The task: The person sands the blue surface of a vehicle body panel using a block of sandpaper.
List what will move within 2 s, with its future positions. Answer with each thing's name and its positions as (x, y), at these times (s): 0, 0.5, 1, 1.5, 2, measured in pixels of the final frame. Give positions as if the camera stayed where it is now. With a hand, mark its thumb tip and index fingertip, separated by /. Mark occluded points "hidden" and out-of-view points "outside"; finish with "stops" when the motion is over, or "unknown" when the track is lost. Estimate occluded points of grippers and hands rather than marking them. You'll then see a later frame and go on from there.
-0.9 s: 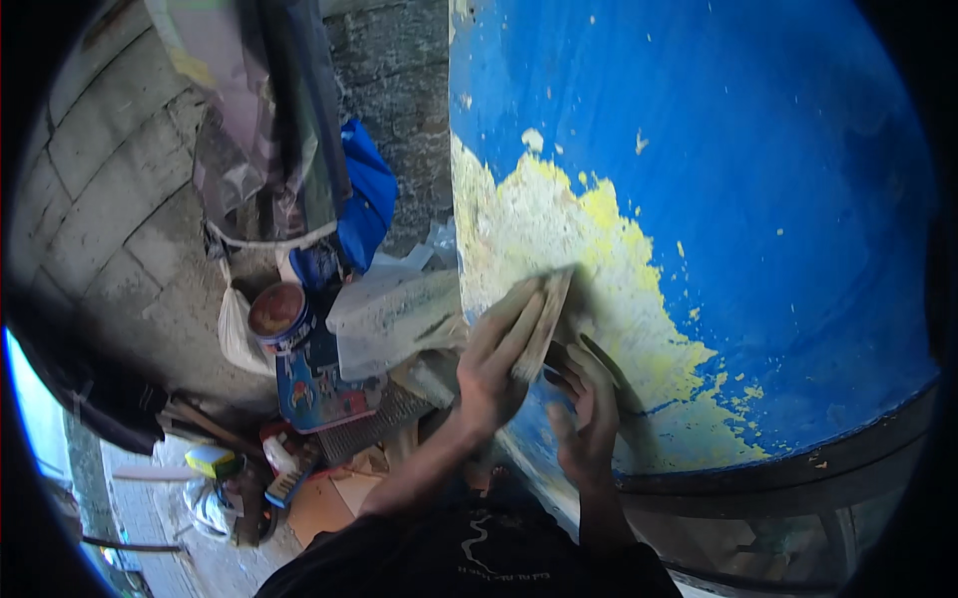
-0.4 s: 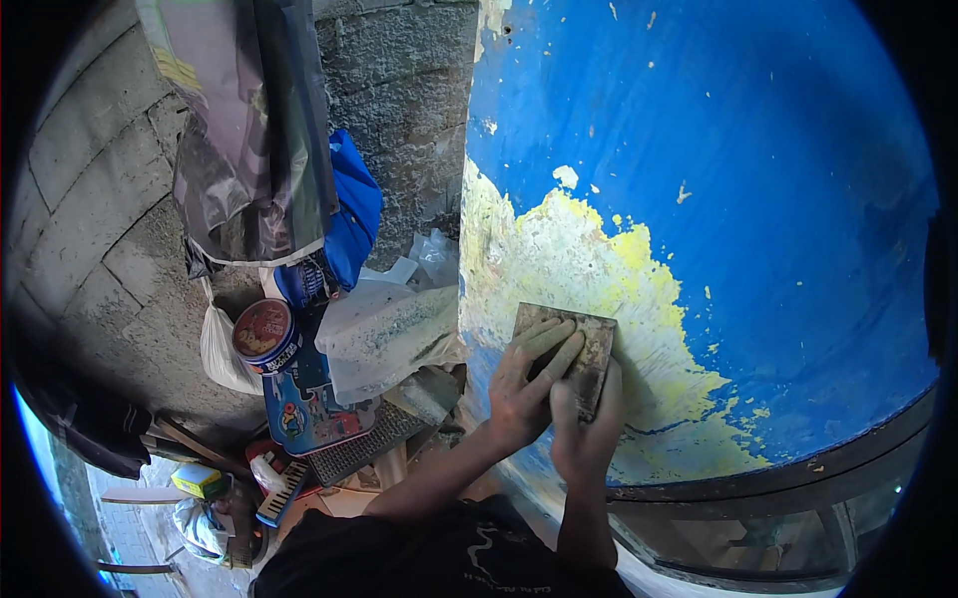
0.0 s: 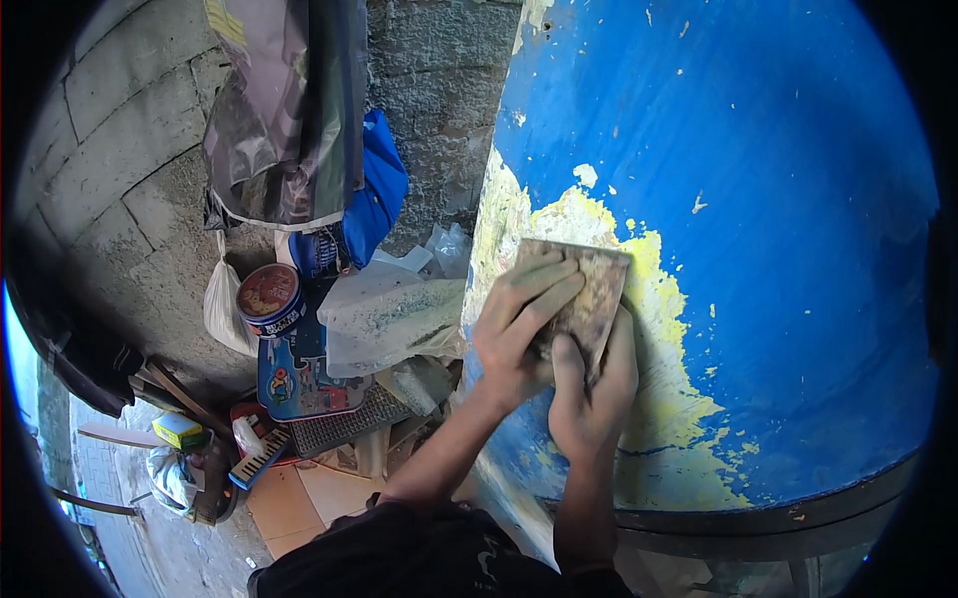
flat rectangular brown sanding block: (570, 305) (564, 298) (549, 310) stops
left hand: (579, 321)/(576, 278) (569, 323)/(568, 267) (545, 356)/(556, 285) (544, 339)/(559, 281) (544, 341)/(558, 283)
right hand: (572, 331)/(586, 292) (543, 326)/(576, 280) (509, 347)/(584, 293) (503, 346)/(601, 292) (498, 350)/(566, 293)

